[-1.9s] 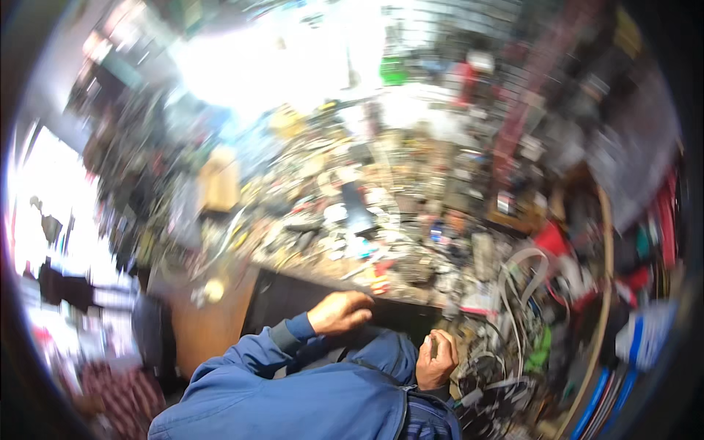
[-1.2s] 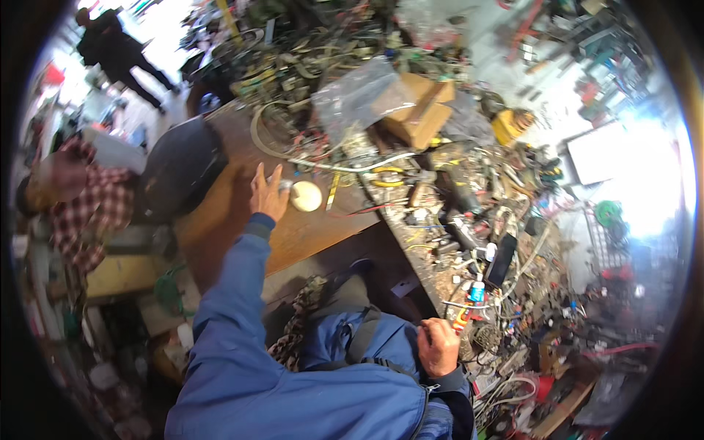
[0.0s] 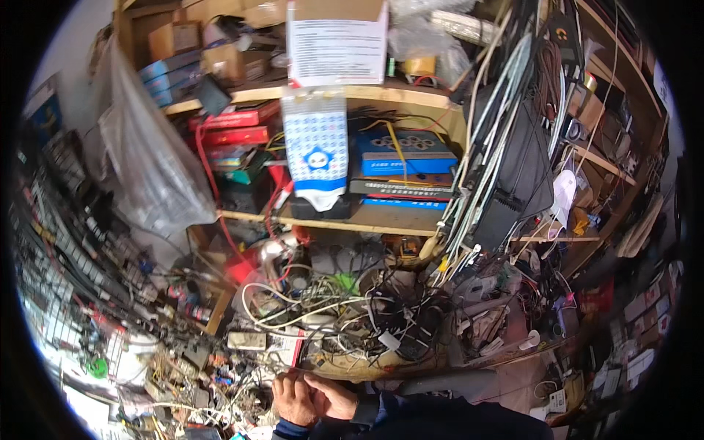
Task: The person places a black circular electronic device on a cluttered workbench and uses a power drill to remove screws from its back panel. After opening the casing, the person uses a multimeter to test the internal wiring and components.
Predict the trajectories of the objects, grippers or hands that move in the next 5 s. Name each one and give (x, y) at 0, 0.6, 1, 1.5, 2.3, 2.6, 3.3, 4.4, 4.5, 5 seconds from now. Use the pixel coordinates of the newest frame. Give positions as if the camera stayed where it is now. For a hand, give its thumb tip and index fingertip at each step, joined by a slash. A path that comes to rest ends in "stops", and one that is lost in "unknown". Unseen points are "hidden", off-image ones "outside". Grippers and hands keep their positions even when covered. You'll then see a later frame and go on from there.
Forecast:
left hand: (318, 386)/(303, 377) (334, 329)/(322, 314) (322, 362)/(306, 345) (322, 414)/(308, 404) outside outside unknown
right hand: (309, 377)/(295, 374) (386, 207)/(382, 204) (408, 141)/(409, 135) (362, 196)/(361, 187) outside unknown

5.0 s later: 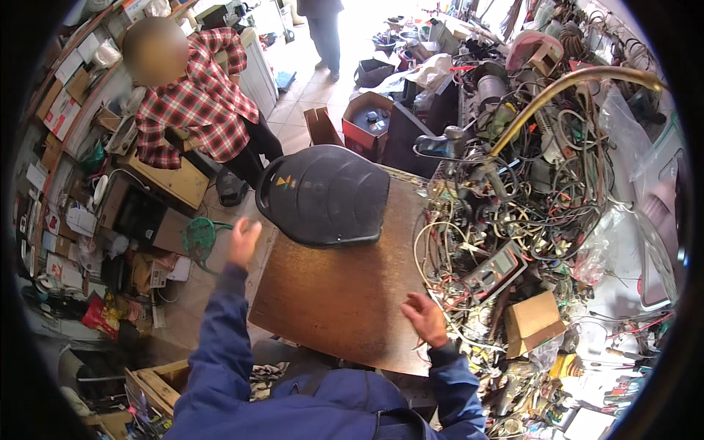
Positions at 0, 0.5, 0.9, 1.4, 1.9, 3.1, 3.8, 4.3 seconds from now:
black round electric griddle: (324, 196) (334, 205) (340, 254) (361, 287) stops
black power cord with plug: hidden hidden (314, 176) (314, 176) (296, 226) (152, 269) (329, 344) (418, 192)
left hand: (258, 225)/(248, 215) (277, 184)/(278, 181) (287, 290)/(289, 285) (280, 259)/(280, 254) (280, 235)/(279, 238) (134, 269)/(137, 285) (289, 289)/(307, 307) (449, 242)/(427, 247)
right hand: (406, 304)/(413, 291) (356, 278)/(370, 272) (369, 319)/(375, 312) (407, 348)/(411, 341) (380, 368)/(382, 365) (297, 350)/(304, 323) (392, 420)/(402, 403) (471, 330)/(487, 315)

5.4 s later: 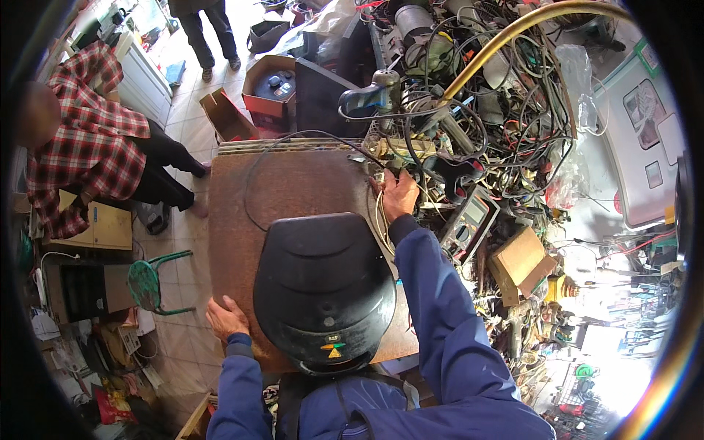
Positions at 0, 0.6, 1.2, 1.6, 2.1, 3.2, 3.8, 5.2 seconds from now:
black power cord with plug: (303, 134) (289, 141) (284, 141) (250, 183) stops
right hand: (387, 170)/(390, 176) (386, 163)/(396, 173) (384, 160)/(400, 168) (359, 222)/(363, 214) (357, 233)/(361, 220) (357, 225)/(361, 215) stops

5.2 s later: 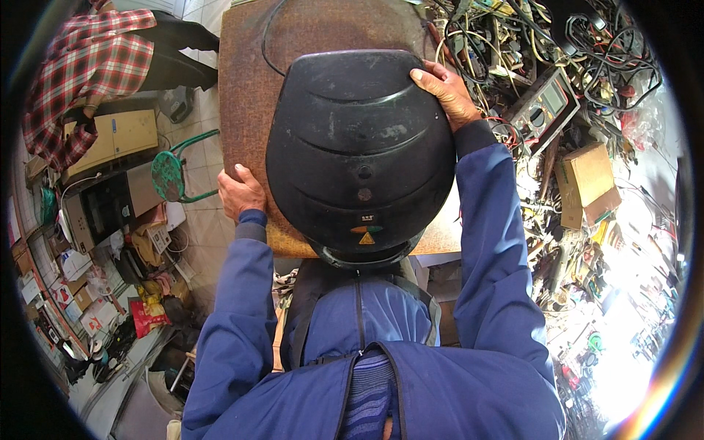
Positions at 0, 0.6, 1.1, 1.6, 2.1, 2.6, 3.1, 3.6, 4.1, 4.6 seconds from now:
black round electric griddle: (361, 156) (361, 156) (362, 156) (361, 159) (361, 159) (361, 159) (361, 159) (361, 159) (366, 151) (341, 238)
black power cord with plug: (266, 29) (266, 29) (266, 29) (266, 29) (266, 29) (266, 29) outside (367, 2) stops
left hand: (239, 165)/(225, 171) (240, 165)/(225, 170) (240, 165)/(225, 170) (242, 164)/(228, 169) (241, 168)/(230, 165) (237, 200)/(244, 197) (249, 268)/(260, 265) (262, 237)/(267, 243) (270, 190)/(291, 194) (250, 195)/(235, 155)
right hand: (414, 74)/(416, 66) (416, 70)/(413, 66) (416, 73)/(416, 70) (437, 207)/(444, 202) (365, 261)/(370, 255) (443, 93)/(448, 95) (451, 23)/(467, 37) (426, 247)/(436, 235) (369, 254)/(368, 242) (361, 357)/(364, 352)

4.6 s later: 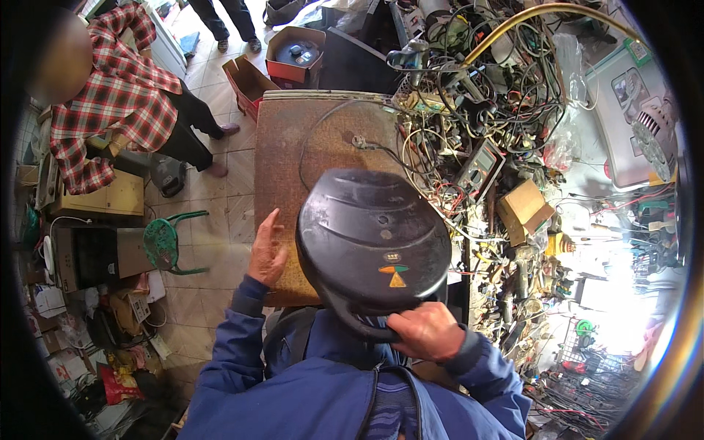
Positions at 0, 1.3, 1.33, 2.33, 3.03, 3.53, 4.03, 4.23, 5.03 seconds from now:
black round electric griddle: (373, 249) (336, 221) (335, 224) (320, 218) (327, 220) (330, 220) (332, 220) stops
left hand: (286, 245)/(277, 214) (285, 244)/(286, 240) (284, 244)/(285, 241) (274, 252)/(271, 253) (277, 252)/(277, 254) (282, 257)/(277, 252) (280, 259)/(273, 254) (275, 255)/(269, 253) (274, 247)/(271, 243)
right hand: (396, 340)/(399, 328) (358, 138)/(362, 133) (370, 139)/(373, 134) (374, 293)/(382, 276) (376, 290)/(380, 278) (373, 292)/(375, 277) (371, 291)/(374, 282) (373, 290)/(378, 278) (466, 301)/(462, 307)

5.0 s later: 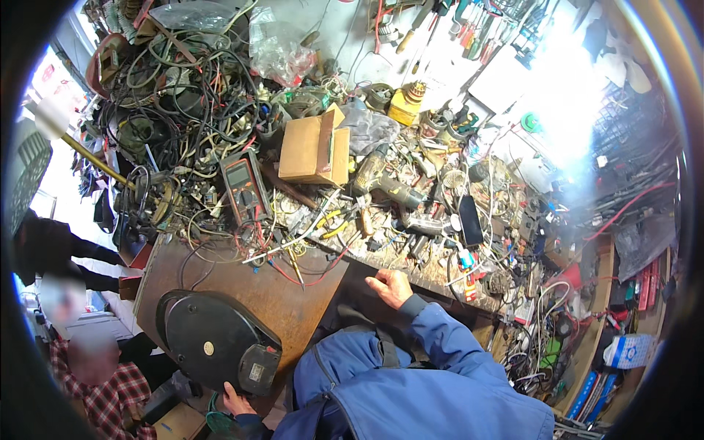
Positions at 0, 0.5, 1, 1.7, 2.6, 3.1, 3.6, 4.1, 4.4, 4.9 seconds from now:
small brown cardboard box: (315, 147) (313, 148) (304, 211) outside outside hidden hidden hidden hidden hidden
black and yellow cordless drill: (385, 183) (385, 183) (385, 183) (385, 183) (373, 165) (371, 166) (419, 126) (339, 331) (304, 376) (309, 374)
left hand: (223, 384)/(227, 379) (233, 392)/(232, 395) (245, 398)/(243, 402) (271, 407)/(268, 410) (251, 404)/(249, 406) (260, 406)/(259, 405) (240, 389)/(242, 389) (213, 378)/(216, 373) (204, 368)/(211, 360) (201, 354)/(209, 347)
right hand: (368, 280)/(377, 283) (333, 200)/(339, 177) (331, 212)/(320, 204) outside (364, 180)/(381, 164) (382, 191)/(393, 159) (459, 149)/(441, 152) (370, 343)/(367, 326) (336, 382)/(326, 361) (333, 381)/(328, 363)

